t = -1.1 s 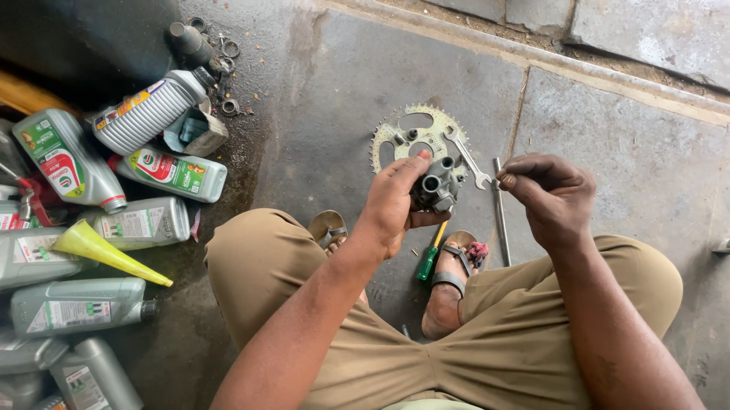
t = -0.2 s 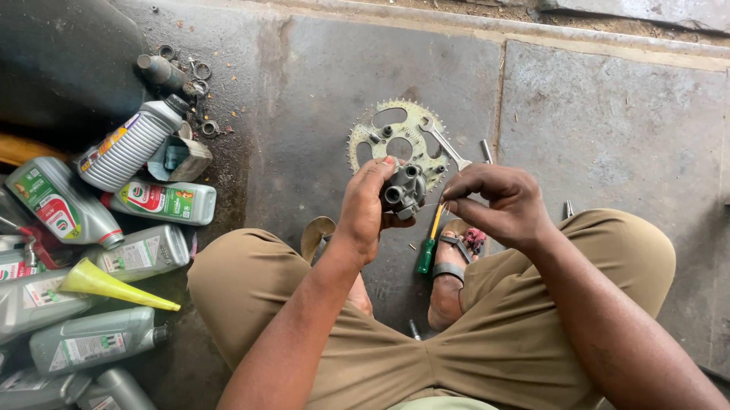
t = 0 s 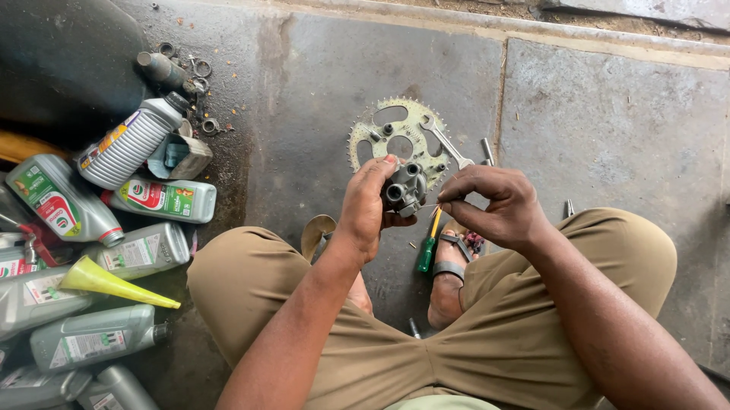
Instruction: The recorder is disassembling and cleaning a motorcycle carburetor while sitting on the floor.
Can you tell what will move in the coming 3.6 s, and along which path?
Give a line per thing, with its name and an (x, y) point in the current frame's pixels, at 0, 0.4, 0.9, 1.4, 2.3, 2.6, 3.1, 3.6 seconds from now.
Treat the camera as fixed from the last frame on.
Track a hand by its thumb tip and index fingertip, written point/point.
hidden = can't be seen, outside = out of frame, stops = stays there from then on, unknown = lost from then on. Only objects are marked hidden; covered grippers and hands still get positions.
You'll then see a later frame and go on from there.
grey metal carburetor body: (404, 190) (409, 192) (408, 192) (409, 193) (411, 189) (408, 189) (409, 211) (411, 204)
small brass carburetor jet: (436, 210) (436, 206) (435, 205) (429, 209) (428, 196) (455, 185) (455, 165) hidden
left hand: (388, 161)/(406, 163) (393, 160)/(408, 166) (393, 160)/(408, 165) (396, 161)/(411, 167) (397, 158)/(408, 163) (393, 158)/(405, 161) (406, 168)/(419, 183) (419, 170)/(424, 177)
right hand: (448, 205)/(447, 198) (449, 206)/(445, 201) (449, 206)/(445, 199) (444, 210)/(440, 202) (439, 199)/(434, 192) (458, 184)/(455, 176) (459, 169)/(455, 159) (435, 172)/(433, 168)

